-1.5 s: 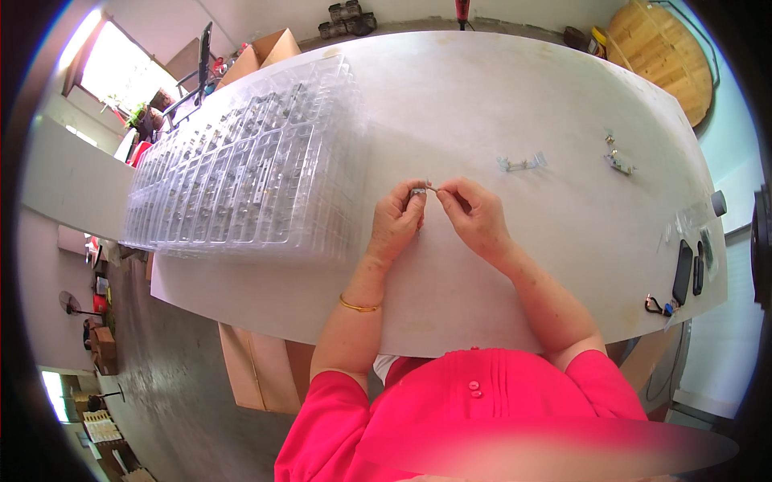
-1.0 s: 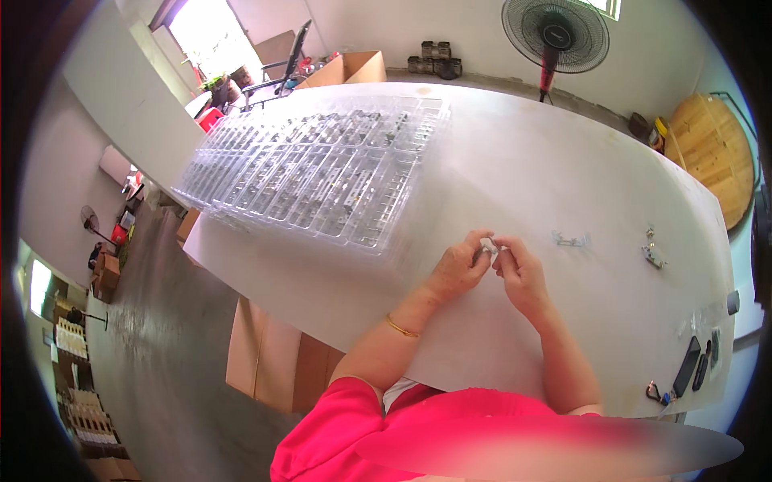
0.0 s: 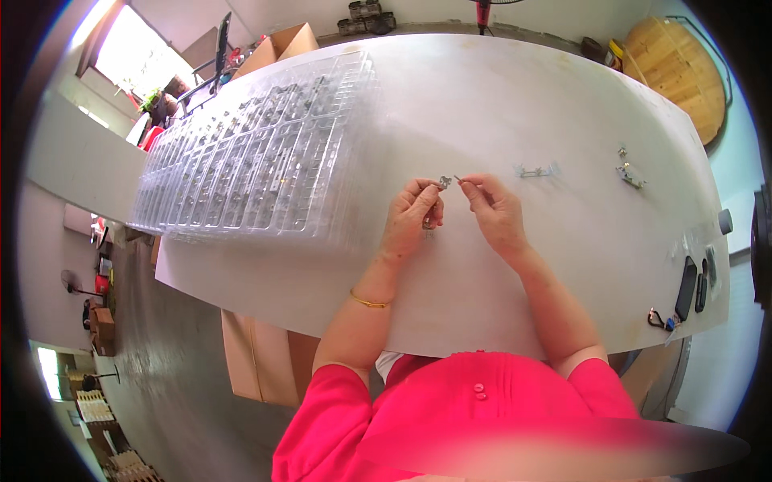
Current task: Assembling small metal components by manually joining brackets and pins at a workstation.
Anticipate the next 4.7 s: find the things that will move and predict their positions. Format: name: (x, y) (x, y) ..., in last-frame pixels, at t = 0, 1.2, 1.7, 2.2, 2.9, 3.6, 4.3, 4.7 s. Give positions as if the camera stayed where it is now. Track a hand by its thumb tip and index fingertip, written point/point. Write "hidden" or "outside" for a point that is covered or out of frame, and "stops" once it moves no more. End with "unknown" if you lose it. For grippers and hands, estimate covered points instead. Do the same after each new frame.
small metal bracket: (435, 200) (443, 210) (442, 207) (462, 197) (444, 182) (441, 189) (438, 191) (448, 200)
thin metal pin: (458, 180) (450, 194) (449, 191) (468, 171) (451, 194) (472, 171) (467, 167) (474, 168)
left hand: (432, 187)/(442, 190) (454, 212)/(440, 169) (449, 208)/(432, 167) (456, 214)/(462, 191) (444, 204)/(442, 175) (439, 199)/(441, 186) (427, 194)/(422, 193) (436, 208)/(430, 205)
right hand: (467, 185)/(465, 183) (464, 195)/(453, 194) (459, 193)/(454, 196) (477, 176)/(472, 178) (458, 204)/(456, 201) (477, 179)/(473, 182) stops

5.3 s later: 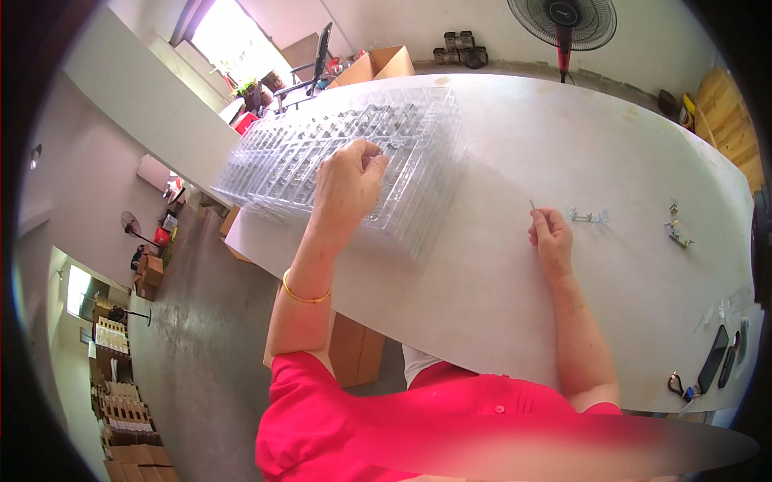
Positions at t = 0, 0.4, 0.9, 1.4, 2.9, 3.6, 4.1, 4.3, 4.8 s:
small metal bracket: (587, 217) (587, 217) (587, 217) (587, 218) (502, 211) (506, 220) (501, 214) stops
thin metal pin: (532, 205) (531, 206) (525, 210) hidden (520, 211) (515, 213) (533, 204) (522, 210) (519, 214)
left hand: (382, 157)/(376, 154) (392, 159)/(386, 159) (441, 166)/(429, 157) (578, 213)/(577, 203) (510, 222)/(501, 213) (506, 228)/(506, 216) (507, 226)/(501, 216) stops
right hand: (535, 212)/(531, 214) (534, 212)/(530, 216) (529, 216)/(528, 219) (503, 229)/(508, 218) (525, 216)/(523, 217) (522, 222)/(520, 222) (536, 210)/(534, 213) (526, 217)/(525, 217) (526, 220)/(524, 216)

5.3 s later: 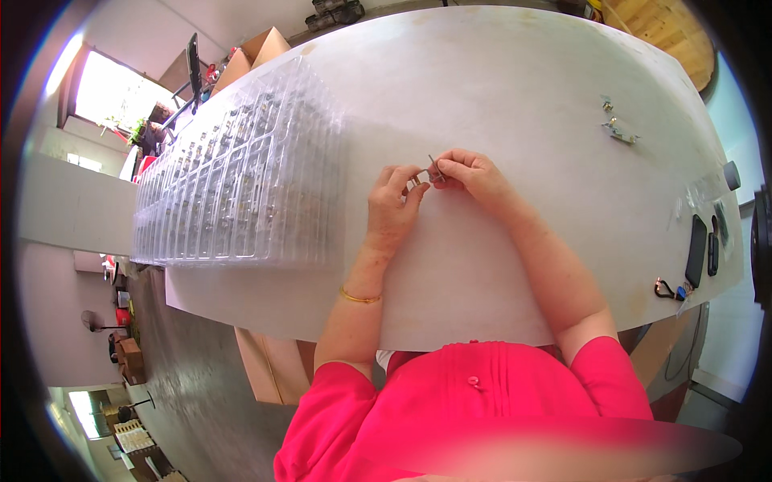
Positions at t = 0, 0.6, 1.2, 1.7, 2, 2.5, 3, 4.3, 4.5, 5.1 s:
small metal bracket: (420, 176) (410, 181) (418, 164) (400, 176) (403, 174) (401, 172) (410, 174) (418, 180) (417, 192) (408, 191)
thin metal pin: (433, 163) (426, 169) (444, 147) (418, 163) (416, 167) (416, 167) (414, 163) (416, 166) (421, 167) (414, 166)
left hand: (422, 185)/(417, 169) (420, 185)/(411, 172) (409, 174)/(410, 152) (394, 168)/(407, 177) (400, 170)/(409, 182) (399, 170)/(406, 183) (412, 176)/(409, 187) (421, 182)/(421, 187) (429, 189)/(421, 192) (419, 189)/(413, 188)
right hand: (443, 160)/(432, 165) (434, 173)/(431, 176) (451, 148)/(445, 153) (426, 167)/(423, 172) (424, 171)/(421, 174) (424, 173)/(424, 175) (423, 172)/(424, 166) (437, 163)/(424, 167) (427, 170)/(422, 173) (422, 170)/(418, 175)

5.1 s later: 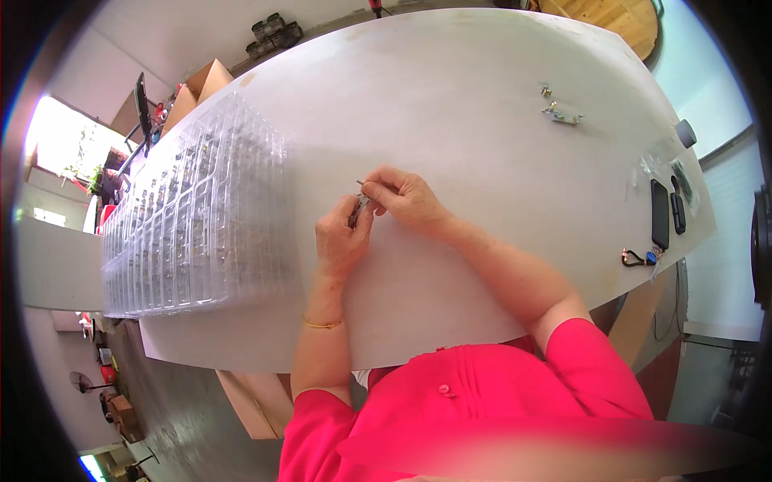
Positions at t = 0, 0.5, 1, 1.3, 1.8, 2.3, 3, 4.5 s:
small metal bracket: (358, 208) (376, 189) (359, 175) (362, 176) (353, 182) (360, 181) (205, 124) hidden
thin metal pin: (361, 183) (380, 160) (368, 174) (374, 176) (375, 169) (392, 153) (383, 155) (406, 122)
left hand: (369, 205)/(362, 205) (365, 205)/(367, 194) (364, 194)/(355, 188) (365, 196)/(355, 187) (351, 195)/(347, 199) (359, 195)/(352, 193) (201, 135)/(198, 142) (414, 218)/(413, 208)
right hand: (369, 186)/(365, 192) (386, 163)/(381, 169) (380, 180)/(378, 176) (387, 182)/(383, 179) (385, 174)/(384, 176) (398, 161)/(394, 165) (390, 162)/(387, 168) (418, 128)/(418, 130)

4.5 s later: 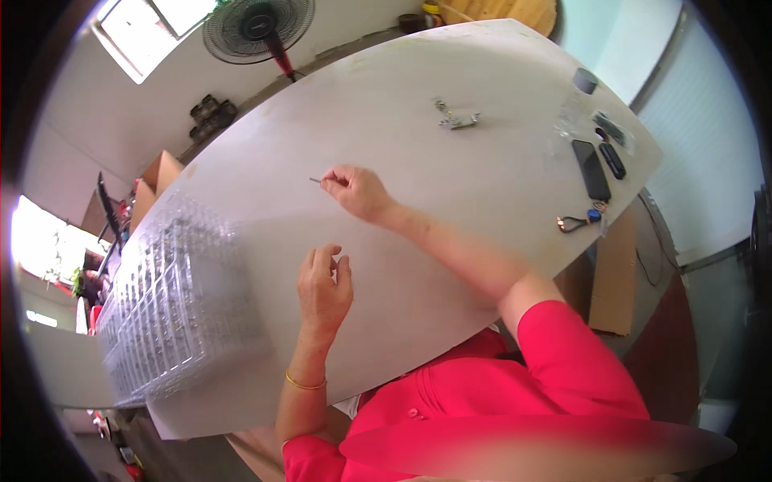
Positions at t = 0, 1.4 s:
left hand: (342, 261)/(338, 252) (335, 278)/(335, 272)
right hand: (327, 183)/(329, 183) (585, 161)/(601, 151)

